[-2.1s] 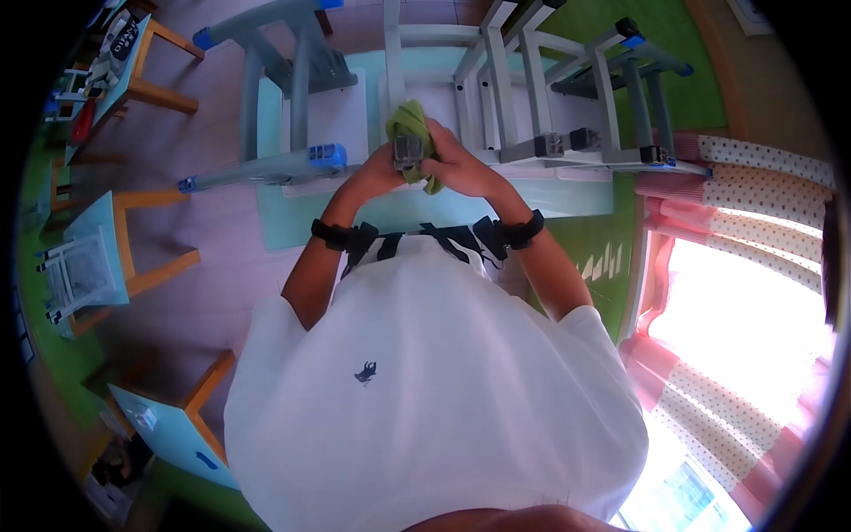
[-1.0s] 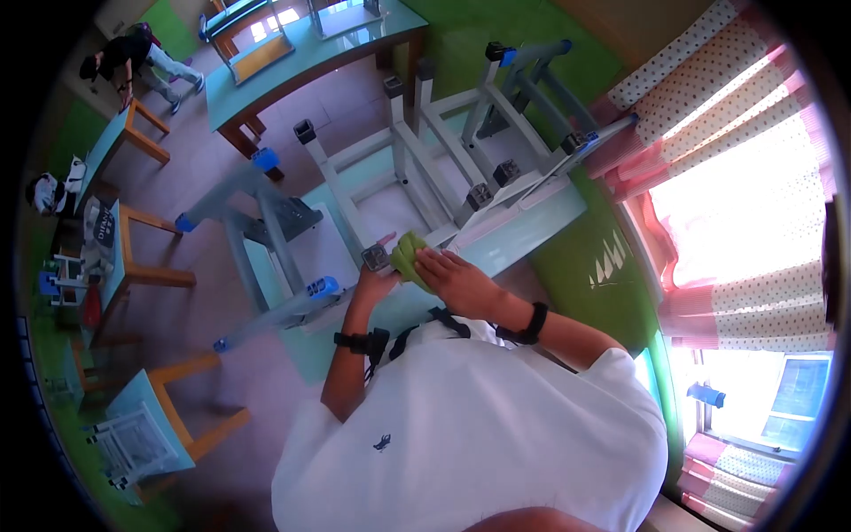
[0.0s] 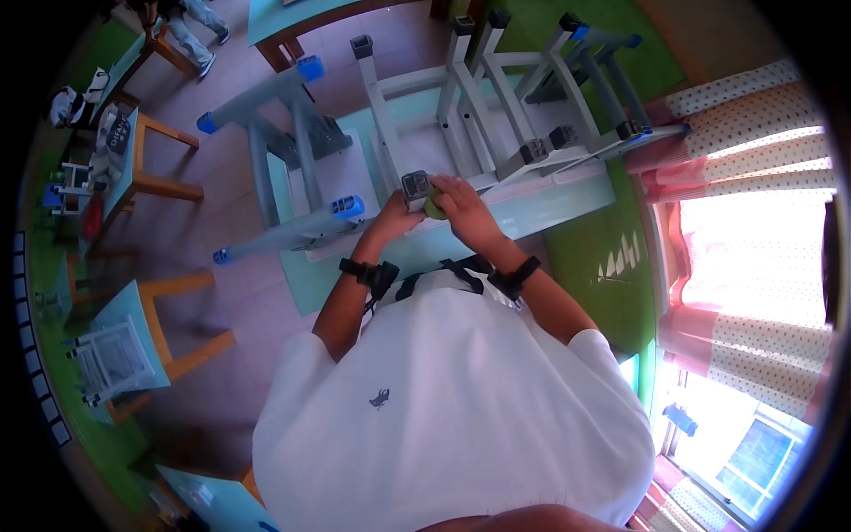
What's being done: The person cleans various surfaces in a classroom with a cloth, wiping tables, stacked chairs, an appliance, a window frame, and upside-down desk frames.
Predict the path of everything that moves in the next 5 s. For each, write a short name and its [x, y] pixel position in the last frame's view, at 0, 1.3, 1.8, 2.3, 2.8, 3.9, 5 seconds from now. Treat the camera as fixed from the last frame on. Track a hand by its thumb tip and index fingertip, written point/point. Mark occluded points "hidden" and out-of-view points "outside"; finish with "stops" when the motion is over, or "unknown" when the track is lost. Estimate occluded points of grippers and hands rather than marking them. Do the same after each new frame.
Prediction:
green cleaning cloth: [433, 205] [375, 122] [372, 102] [373, 109] [381, 133] [389, 160] [453, 204]
left hand: [432, 214]/[430, 195] [434, 210]/[427, 199] [435, 213]/[427, 204] [434, 212]/[429, 201] [434, 211]/[429, 198] [435, 211]/[429, 199] [454, 243]/[452, 233]
right hand: [450, 209]/[442, 200] [374, 128]/[368, 112] [373, 113]/[380, 92] [373, 118]/[373, 95] [382, 141]/[382, 119] [391, 178]/[385, 155] [511, 236]/[496, 241]

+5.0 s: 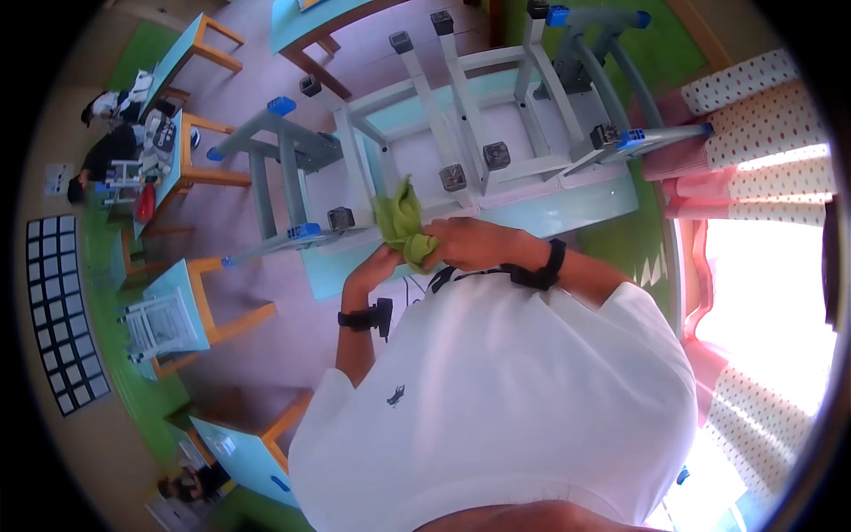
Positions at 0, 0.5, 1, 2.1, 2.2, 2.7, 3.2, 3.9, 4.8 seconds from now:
green cleaning cloth: [403, 223] [391, 160] [443, 135] [439, 96] [444, 104] [461, 159] [447, 132] [458, 162] [473, 221]
left hand: [412, 257]/[417, 246] [405, 162]/[404, 150] [430, 142]/[430, 126] [430, 84]/[435, 76] [431, 95]/[435, 90] [457, 161]/[464, 153] [452, 130]/[445, 119] [462, 165]/[445, 156] [499, 238]/[488, 209]
right hand: [447, 259]/[428, 265] [513, 233]/[502, 233] [510, 155]/[505, 141] [496, 155]/[506, 158] [497, 156]/[507, 158] [496, 155]/[506, 156] [496, 154]/[507, 157] [495, 154]/[506, 157] [506, 239]/[505, 216]

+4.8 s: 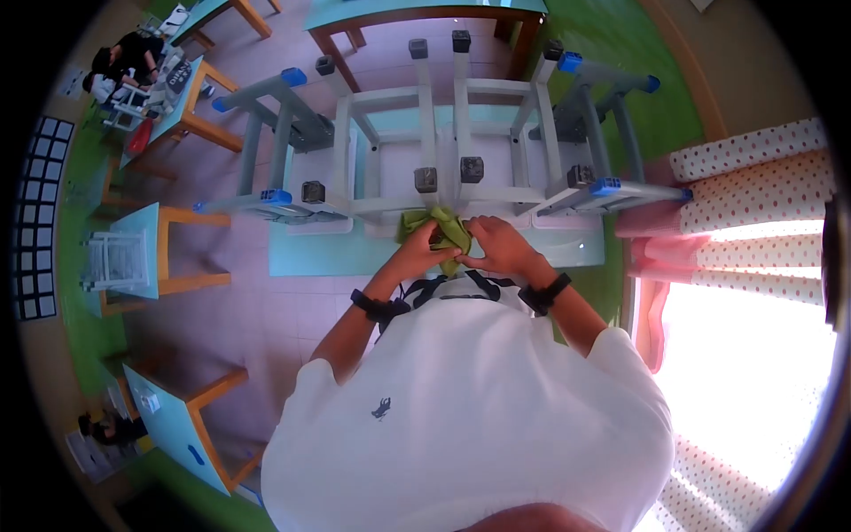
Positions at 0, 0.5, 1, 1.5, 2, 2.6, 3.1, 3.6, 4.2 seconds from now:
green cleaning cloth: [437, 230] [488, 192] [504, 186] [528, 175] [531, 180] [514, 185] [503, 182] [514, 186] [519, 185]
left hand: [458, 251]/[454, 223] [481, 244]/[460, 195] [479, 212]/[455, 165] [474, 201]/[462, 169] [472, 196]/[463, 171] [464, 205]/[456, 173] [413, 230]/[401, 222] [412, 212]/[386, 197] [411, 212]/[385, 200]
right hand: [464, 253]/[469, 232] [479, 209]/[491, 197] [492, 204]/[509, 201] [526, 199]/[534, 181] [537, 201]/[539, 205] [514, 197]/[524, 200] [498, 207]/[511, 198] [510, 203]/[518, 190] [521, 213]/[519, 199]

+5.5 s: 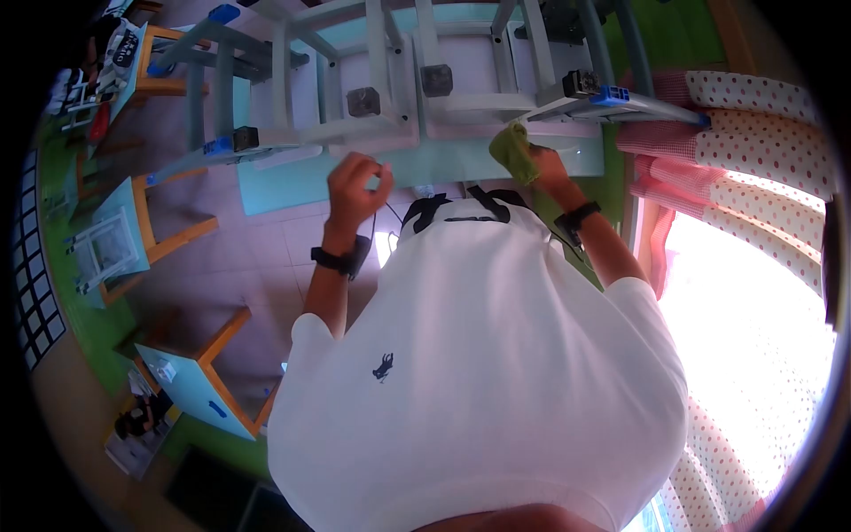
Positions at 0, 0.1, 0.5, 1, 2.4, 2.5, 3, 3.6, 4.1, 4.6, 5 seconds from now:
green cleaning cloth: [513, 152] [495, 146] [481, 138] [465, 129] [473, 115] [485, 117] [560, 163] [519, 1] [574, 19] [675, 249] [648, 232]
left hand: [386, 172]/[378, 174] [425, 180]/[420, 169] [449, 129]/[414, 82] [450, 106]/[427, 84] [452, 105]/[427, 92] [452, 106]/[427, 95] [455, 102]/[435, 88] [467, 70]/[450, 81] [468, 71]/[452, 79] [474, 79]/[451, 66] [524, 143]/[502, 151]
right hand: [516, 163]/[512, 146] [504, 159]/[501, 141] [441, 132]/[436, 107] [465, 139]/[457, 123] [457, 138]/[441, 119] [477, 141]/[464, 123] [570, 159]/[577, 145] [530, 10]/outside [578, 9]/outside [683, 264]/[688, 251] [636, 236]/[639, 237]

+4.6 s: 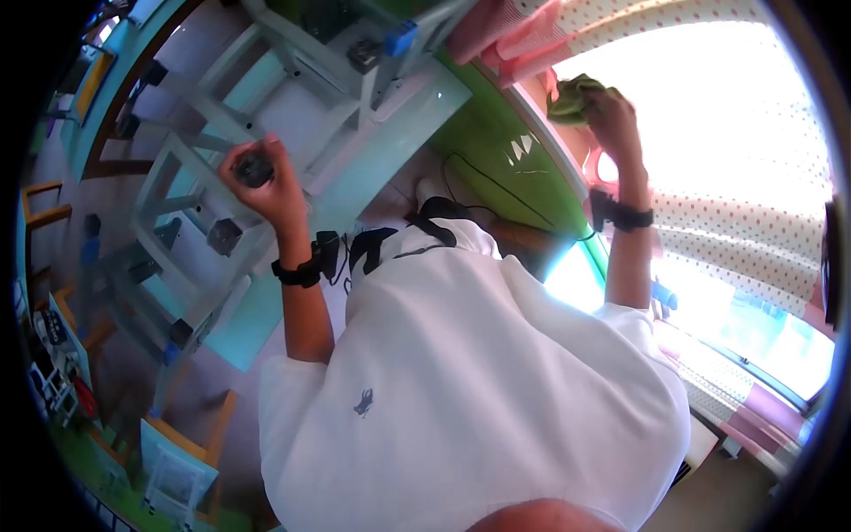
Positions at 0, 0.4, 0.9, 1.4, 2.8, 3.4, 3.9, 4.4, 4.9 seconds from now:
green cleaning cloth: [573, 100] [545, 105] [558, 115] [578, 163] [561, 124] [555, 117] [550, 112] [581, 170] [577, 153]
left hand: [277, 138]/[253, 147] [346, 153]/[327, 184] [550, 77]/[545, 41] [572, 62]/[570, 42] [536, 65]/[541, 58] [585, 53]/[561, 62] [576, 61]/[560, 65] [562, 94]/[562, 86] [542, 162]/[568, 140]
right hand: [591, 105]/[585, 90] [538, 117]/[542, 115] [551, 130]/[553, 127] [570, 173]/[579, 168] [562, 145]/[561, 137] [559, 129]/[559, 118] [535, 126]/[540, 125] [574, 187]/[576, 184] [565, 170]/[567, 166]

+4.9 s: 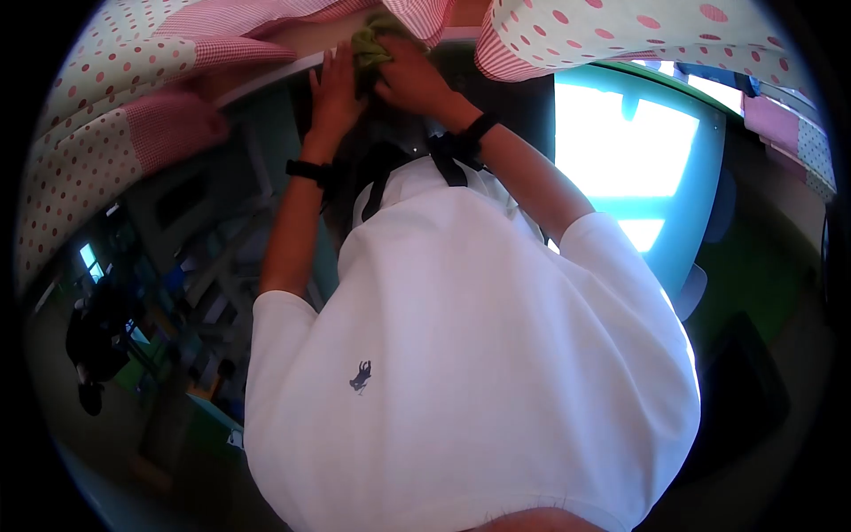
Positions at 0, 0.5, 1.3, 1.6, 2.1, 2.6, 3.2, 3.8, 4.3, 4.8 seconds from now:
green cleaning cloth: [376, 45] [435, 48] [323, 51] [267, 77] [287, 96] [293, 213] [278, 182] [273, 172] [280, 162] [283, 159]
left hand: [371, 90]/[356, 45] [443, 75]/[442, 35] [339, 71]/[332, 51] [264, 81]/[248, 74] [299, 105]/[274, 93] [308, 239]/[297, 235] [295, 194]/[290, 191] [207, 215]/[202, 222] [210, 210]/[212, 208] [205, 214]/[204, 212]
right hand: [383, 81]/[385, 70] [444, 60]/[440, 48] [223, 62]/[209, 31] [314, 77]/[290, 72] [329, 121]/[307, 115] [319, 230]/[315, 234] [303, 175]/[292, 180] [270, 169]/[261, 175] [277, 147]/[263, 147] [278, 142]/[267, 142]

